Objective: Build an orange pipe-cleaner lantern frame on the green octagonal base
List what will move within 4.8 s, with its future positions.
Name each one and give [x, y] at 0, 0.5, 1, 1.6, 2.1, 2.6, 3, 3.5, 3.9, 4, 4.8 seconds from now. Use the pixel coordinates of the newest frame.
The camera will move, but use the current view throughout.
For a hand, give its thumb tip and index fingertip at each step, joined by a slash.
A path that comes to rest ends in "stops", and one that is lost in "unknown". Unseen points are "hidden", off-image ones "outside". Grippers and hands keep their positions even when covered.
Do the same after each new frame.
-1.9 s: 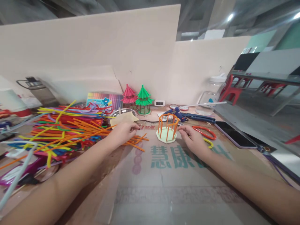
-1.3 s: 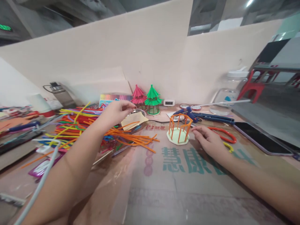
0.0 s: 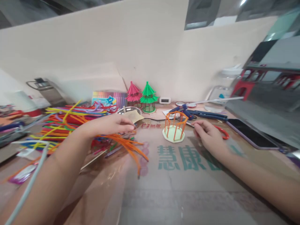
orange lantern frame on green octagonal base: [175, 128] [176, 125] [163, 108] [170, 129] stops
bunch of orange pipe cleaners: [110, 136] [108, 134] [108, 134] [108, 134] [108, 134] [108, 134] [108, 134] [111, 138] [113, 140] [114, 139] [118, 133]
beige paper sheet: [133, 116] [133, 116] [133, 116] [133, 116] [129, 115] [126, 108] [130, 112] [127, 116] stops
left hand: [134, 130]/[135, 134] [173, 138]/[168, 131] [158, 116]/[154, 122] [164, 135]/[166, 139] [131, 122]/[130, 118] [122, 113]/[126, 114] [129, 127]/[131, 123] [127, 134]/[125, 139] [127, 135]/[133, 138] unknown
right hand: [194, 125]/[192, 126] [224, 98]/[222, 100] [199, 123]/[193, 122] [191, 145]/[196, 159] [194, 140]/[198, 153] [193, 141]/[196, 153] [192, 140]/[196, 153] [191, 140]/[195, 153] [191, 141]/[195, 153] stops

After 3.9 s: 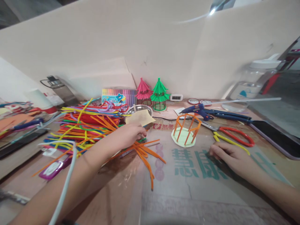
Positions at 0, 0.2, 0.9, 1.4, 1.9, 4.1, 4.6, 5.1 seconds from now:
bunch of orange pipe cleaners: [129, 144] [130, 142] [132, 135] [132, 140] [127, 137] stops
beige paper sheet: [140, 118] [140, 118] [140, 118] [140, 118] hidden [138, 109] [140, 119] [140, 119]
long orange pipe cleaner: hidden hidden hidden hidden [158, 118] hidden hidden [242, 130]
right hand: [210, 146]/[213, 158] [210, 147]/[213, 158] [209, 147]/[213, 159] [210, 146]/[214, 158] [248, 125]/[236, 135] unknown

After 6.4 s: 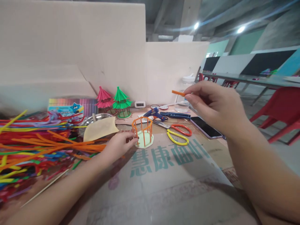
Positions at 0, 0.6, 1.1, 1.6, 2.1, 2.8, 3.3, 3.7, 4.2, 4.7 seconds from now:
long orange pipe cleaner: [185, 95] [160, 119] [159, 124] [163, 132] [158, 131] [161, 130] [161, 132] stops
left hand: [138, 140]/[137, 144] [121, 121]/[122, 123] [146, 128]/[146, 129] [140, 130]/[140, 132] [140, 130]/[142, 131] [133, 128]/[136, 130] [144, 136]/[141, 137] [139, 135]/[140, 135] stops
right hand: [189, 98]/[185, 99] [161, 120]/[159, 121] [156, 125]/[153, 124] [152, 129]/[149, 131] [154, 131]/[149, 131] [152, 131]/[144, 127] [150, 136]/[152, 140] [149, 136]/[150, 141] [149, 137]/[148, 139] [149, 137]/[150, 140]

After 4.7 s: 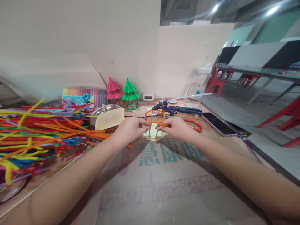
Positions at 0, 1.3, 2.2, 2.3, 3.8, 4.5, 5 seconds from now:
long orange pipe cleaner: [169, 126] [171, 120] [167, 115] [175, 110] [171, 122] [171, 124] [173, 125]
left hand: [149, 127]/[150, 129] [153, 128]/[151, 132] [148, 127]/[148, 127] [142, 122]/[146, 115] [148, 120]/[151, 120] [150, 123]/[153, 124] [149, 123]/[154, 124]
right hand: [157, 129]/[158, 132] [162, 123]/[160, 124] [159, 117]/[159, 117] [163, 112]/[162, 114] [158, 124]/[156, 124] stops

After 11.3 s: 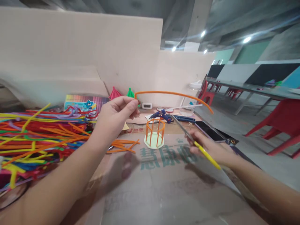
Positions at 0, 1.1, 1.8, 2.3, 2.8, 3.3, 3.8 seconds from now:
long orange pipe cleaner: [176, 94] [164, 119] [163, 123] stops
scissors with red and yellow handles: [197, 144] [178, 134] [190, 142] [185, 128] stops
short orange pipe-cleaner piece: hidden hidden [149, 116] [142, 121] [144, 131] stops
left hand: [138, 103]/[139, 109] [152, 124]/[153, 129] [145, 117]/[143, 123] [144, 123]/[141, 127] [146, 131]/[144, 137] stops
right hand: [189, 150]/[188, 142] [166, 141]/[163, 132] [188, 144]/[185, 136] [170, 134]/[169, 125] [163, 140]/[159, 132] stops

